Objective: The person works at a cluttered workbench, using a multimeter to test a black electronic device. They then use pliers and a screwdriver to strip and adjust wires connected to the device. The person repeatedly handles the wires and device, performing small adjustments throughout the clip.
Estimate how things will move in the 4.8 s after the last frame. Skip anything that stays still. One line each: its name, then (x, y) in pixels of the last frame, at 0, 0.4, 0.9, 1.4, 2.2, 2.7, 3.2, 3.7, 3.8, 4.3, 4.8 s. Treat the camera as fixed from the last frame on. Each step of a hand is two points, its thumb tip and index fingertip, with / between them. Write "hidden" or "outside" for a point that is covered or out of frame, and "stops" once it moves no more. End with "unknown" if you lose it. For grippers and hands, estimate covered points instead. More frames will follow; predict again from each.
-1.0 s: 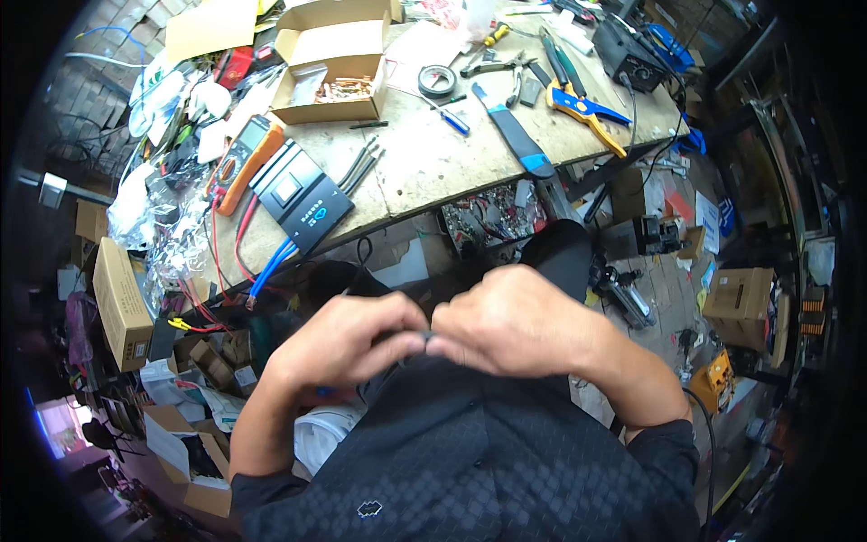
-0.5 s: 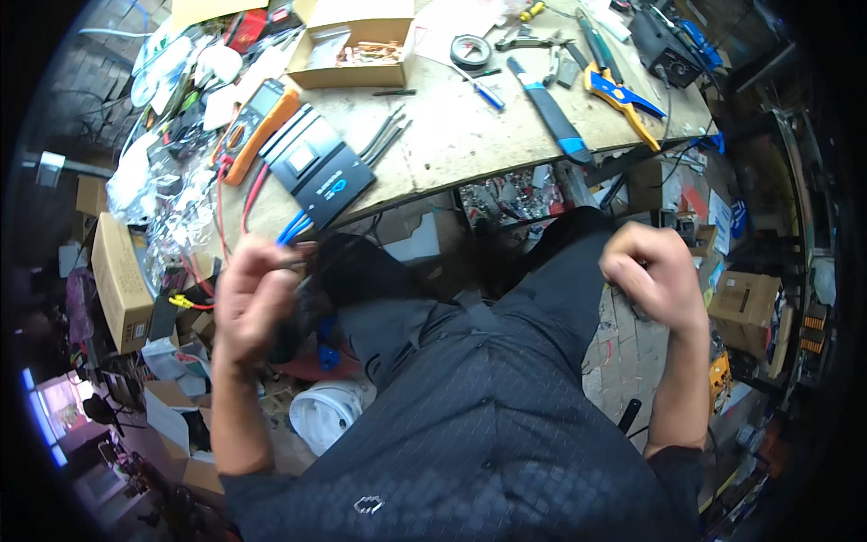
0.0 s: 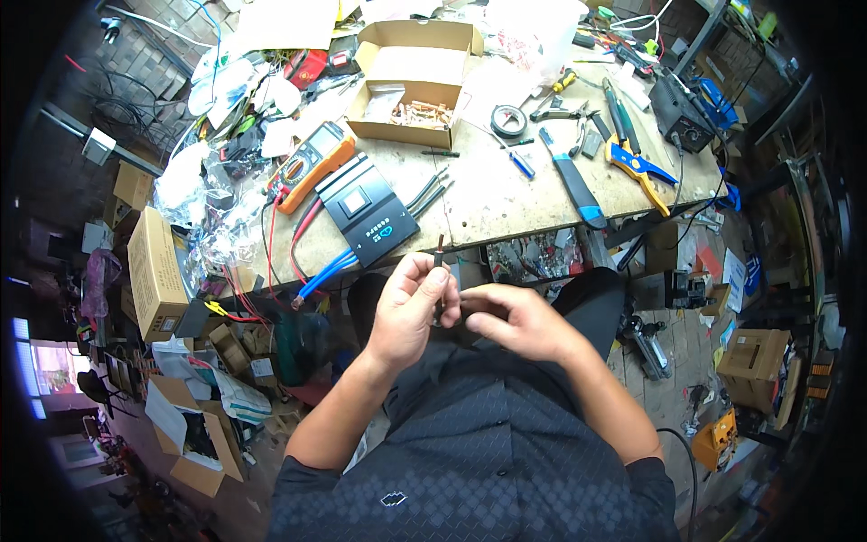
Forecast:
black electronic controller with blue and gray wires: (364, 209) (364, 209) (357, 203) (348, 214) stops
thick black cable with stripped end: (439, 268) (446, 297) (562, 155) (484, 197) (475, 209) (467, 208) (458, 210) stops
left hand: (438, 271)/(443, 271) (424, 267)/(441, 266) (434, 211)/(418, 181) (403, 235)/(412, 217) (409, 237)/(425, 217) (408, 238)/(428, 222) (411, 238)/(423, 219) (415, 237)/(417, 226) (416, 237)/(417, 227) (415, 236)/(414, 229) (429, 228)/(428, 211)
right hand: (473, 324)/(467, 302) (468, 321)/(460, 308) (603, 185)/(586, 170) (521, 195)/(512, 188) (510, 201)/(502, 196) (483, 210)/(480, 198) (472, 209)/(470, 203) stops

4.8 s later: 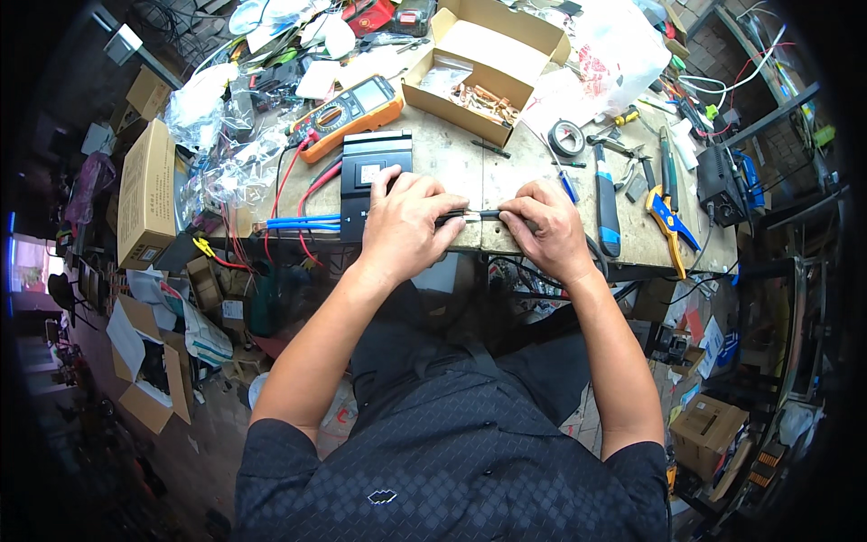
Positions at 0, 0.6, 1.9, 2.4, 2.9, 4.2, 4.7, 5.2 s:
thick black cable with stripped end: (492, 213) (492, 213) (492, 208) (498, 204) (508, 185) hidden hidden (635, 381)
left hand: (457, 222)/(461, 204) (462, 219)/(463, 209) (467, 206)/(464, 200) (460, 212)/(469, 186) (454, 212)/(461, 185) (499, 324)/(504, 300) (608, 337)/(609, 274) (638, 276)/(638, 294)
right hand: (508, 217)/(509, 210) (507, 217)/(507, 208) (505, 214)/(505, 204) (508, 211)/(509, 202) (519, 196)/(521, 186) unknown

